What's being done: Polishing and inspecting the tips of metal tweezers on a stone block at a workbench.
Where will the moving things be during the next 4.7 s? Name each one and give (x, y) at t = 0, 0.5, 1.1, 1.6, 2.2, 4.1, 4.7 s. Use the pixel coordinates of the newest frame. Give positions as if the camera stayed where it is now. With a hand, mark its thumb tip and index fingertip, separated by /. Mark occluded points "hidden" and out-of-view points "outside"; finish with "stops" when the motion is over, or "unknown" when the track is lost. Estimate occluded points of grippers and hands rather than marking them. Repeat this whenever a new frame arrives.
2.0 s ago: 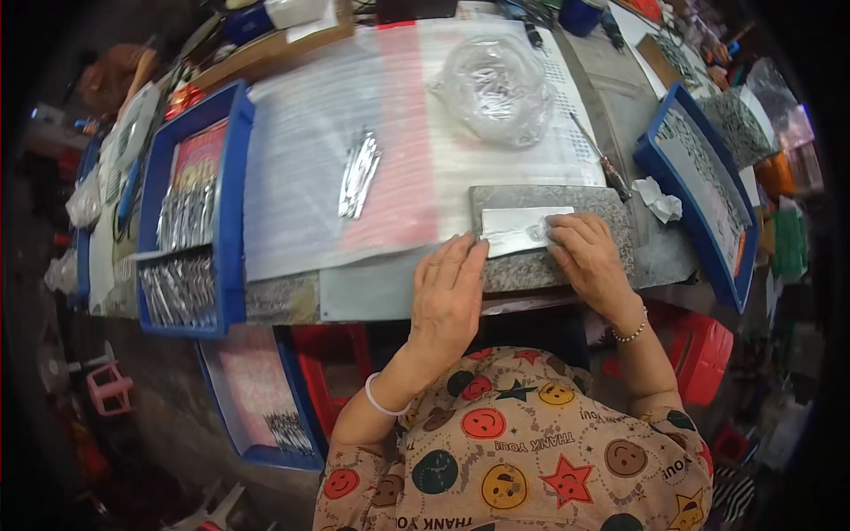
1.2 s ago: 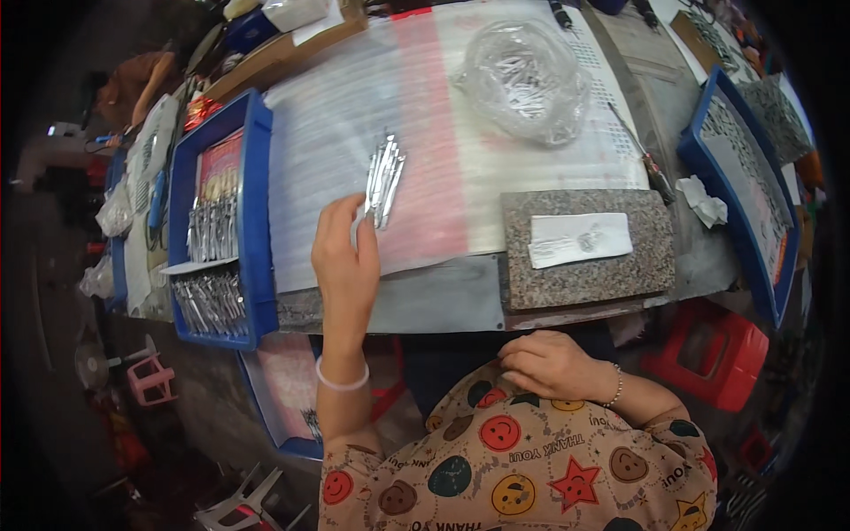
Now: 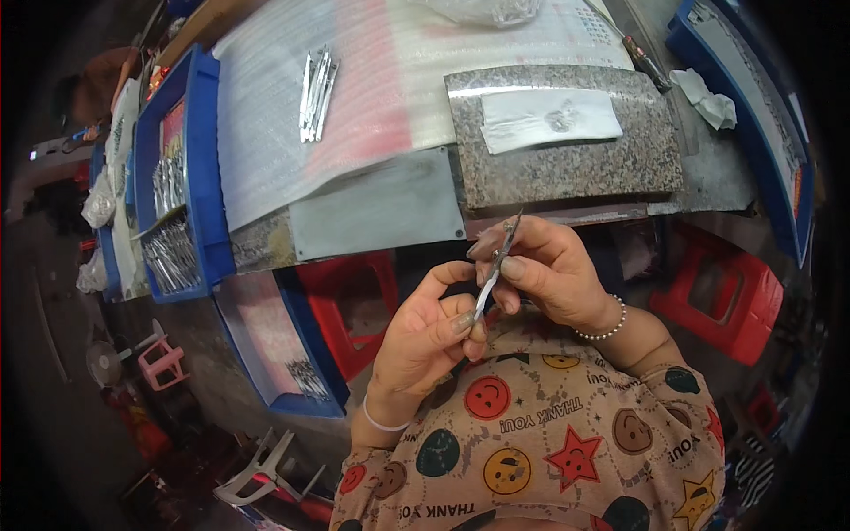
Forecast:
slim metal tweezers: (495, 272) (491, 270) (497, 264) (513, 281) (510, 289) hidden (294, 384)
left hand: (464, 315)/(472, 270) (487, 303)/(479, 261) (493, 300)/(484, 269) (512, 299)/(496, 265) (503, 312)/(467, 268) (307, 357)/(300, 350) (291, 385)/(286, 380)
right hand: (499, 265)/(473, 246) (484, 283)/(492, 268) (485, 280)/(496, 274) (512, 267)/(512, 279) (527, 240)/(512, 271) (458, 337)/(446, 310) (452, 347)/(448, 328)

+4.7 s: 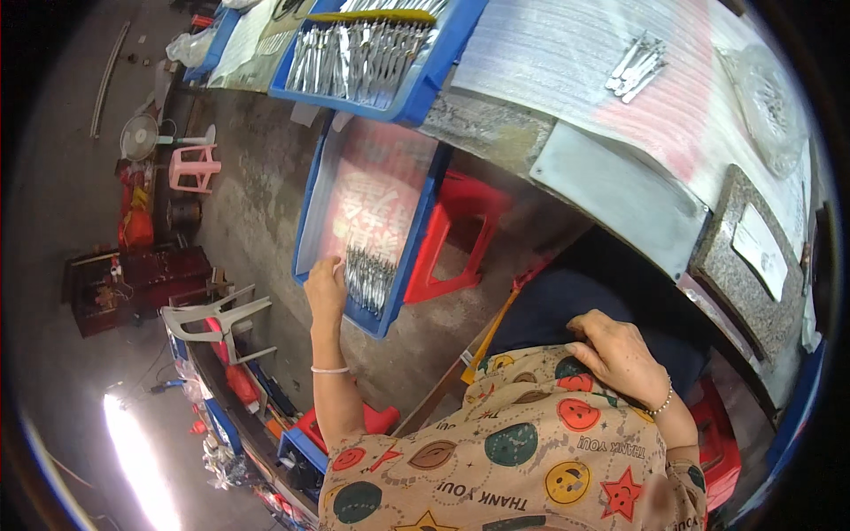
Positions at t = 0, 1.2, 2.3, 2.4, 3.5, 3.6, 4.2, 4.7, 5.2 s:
slim metal tweezers: hidden (619, 41) (671, 311) (672, 311) (662, 331) (659, 330) (603, 309) (344, 275) hidden
left hand: (340, 269)/(339, 261) (589, 67)/(585, 33) (659, 332)/(669, 300) (659, 333)/(669, 302) (641, 341)/(666, 299) (638, 339)/(662, 297) (579, 318)/(595, 287) (340, 271)/(337, 262) (511, 185)/(520, 162)
right hand: (573, 350)/(578, 330) (596, 359)/(602, 344) (661, 317)/(668, 310) (663, 317)/(670, 309) (704, 308)/(669, 315) (701, 305)/(665, 314) (626, 318)/(607, 314) (591, 320)/(583, 317) (581, 335)/(579, 325)

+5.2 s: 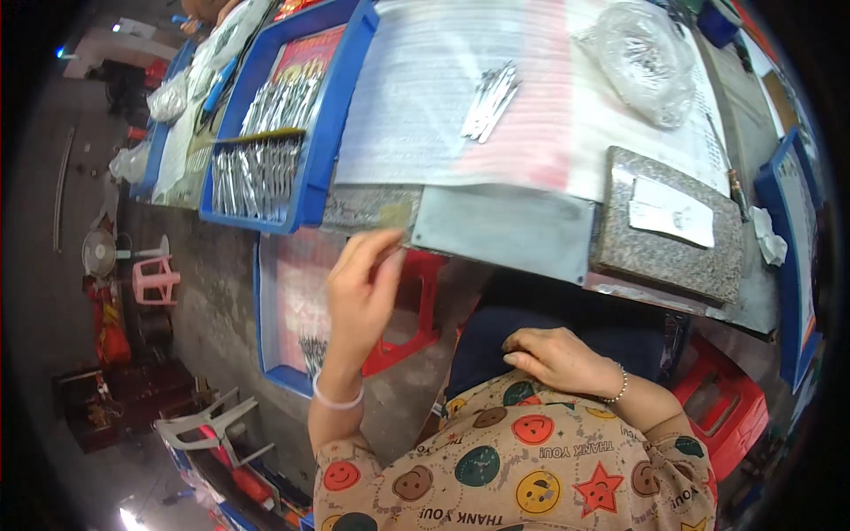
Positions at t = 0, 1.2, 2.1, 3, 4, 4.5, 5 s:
slim metal tweezers: hidden (518, 262) (575, 316) (577, 315) (571, 334) (560, 335) (530, 334)
left hand: (396, 256)/(397, 234) (503, 307)/(484, 241) (568, 343)/(569, 307) (572, 336)/(570, 318) (555, 354)/(551, 312) (539, 349)/(538, 316) (519, 354)/(514, 312)
right hand: (512, 361)/(512, 351) (567, 340)/(557, 323) (574, 327)/(577, 319) (573, 319)/(580, 321) (606, 292)/(580, 311) (597, 298)/(568, 315) (551, 308)/(541, 324)

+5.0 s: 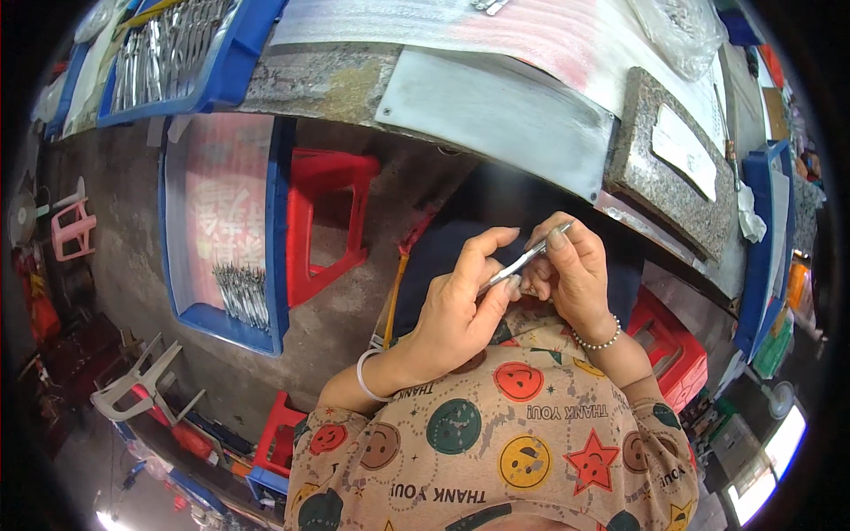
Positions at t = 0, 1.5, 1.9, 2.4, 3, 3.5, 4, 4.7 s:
slim metal tweezers: hidden hidden hidden outside (593, 250) (595, 266) (592, 238) (588, 238)
left hand: (508, 284)/(504, 231) (434, 29)/(440, 11) outside outside (547, 284)/(547, 238) (567, 283)/(570, 248) (582, 260)/(588, 226) (571, 264)/(576, 240)
right hand: (554, 231)/(535, 249) (479, 295)/(487, 279) (499, 283)/(507, 269) (492, 288)/(497, 273) (618, 249)/(596, 207) (612, 249)/(602, 246) (581, 247)/(586, 240) (584, 243)/(588, 247)

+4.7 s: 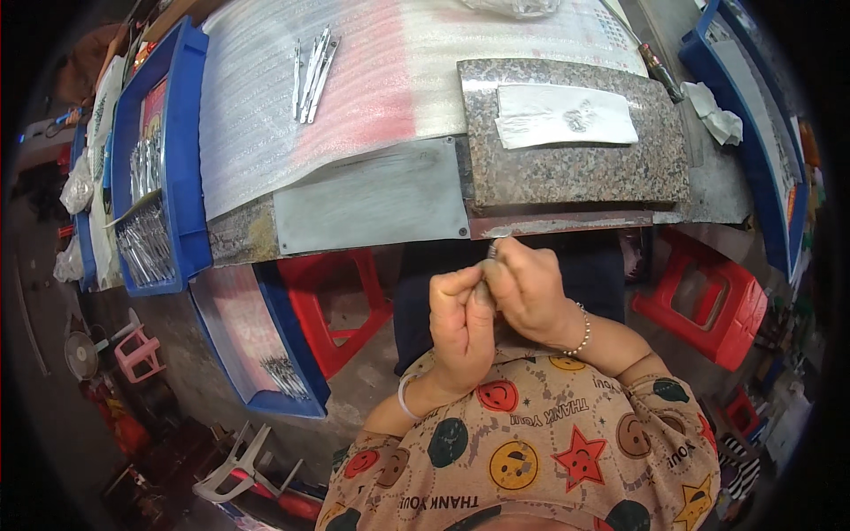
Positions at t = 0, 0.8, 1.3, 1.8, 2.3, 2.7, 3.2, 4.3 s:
slim metal tweezers: (489, 262) (472, 292) (334, 311) (270, 368) hidden hidden hidden hidden
slim metal tweezers: (296, 81) (296, 81) (296, 81) (296, 81) (296, 81) (302, 60) (464, 254) (490, 262)
left hand: (481, 292)/(476, 270) (465, 312)/(430, 278) (329, 327)/(323, 303) (271, 374)/(266, 367) (283, 145)/(285, 123) (291, 71)/(281, 44) (452, 273)/(417, 205) (484, 284)/(479, 268)
right hand: (481, 271)/(495, 269) (505, 232)/(484, 260) (428, 310)/(429, 310) (424, 302)/(431, 298) (479, 274)/(485, 275) (494, 286)/(494, 281) (493, 283)/(486, 260) (486, 268)/(497, 262)

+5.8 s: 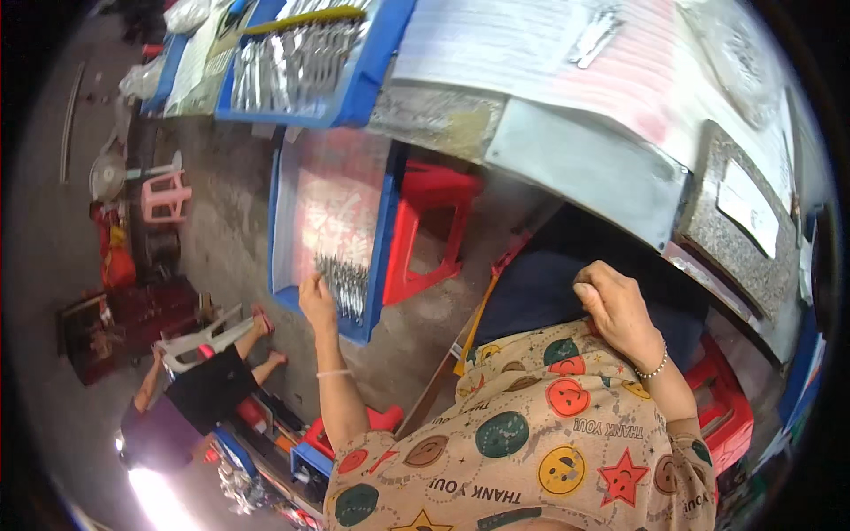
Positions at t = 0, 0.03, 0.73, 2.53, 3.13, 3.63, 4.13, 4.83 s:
slim metal tweezers: hidden hidden hidden (658, 283) (661, 285) (655, 283) (652, 285) (405, 250)
left hand: (319, 279)/(317, 273) (320, 278)/(318, 271) (561, 57)/(565, 33) (646, 299)/(656, 268) (642, 307)/(650, 282) (637, 303)/(645, 279) (640, 303)/(647, 281) (403, 263)/(402, 247)
right hand: (579, 287)/(583, 285) (577, 288)/(583, 285) (583, 295)/(595, 292) (649, 292)/(656, 287) (655, 288)/(660, 293) (657, 282)/(659, 286) (664, 275)/(651, 289) (617, 275)/(610, 285)

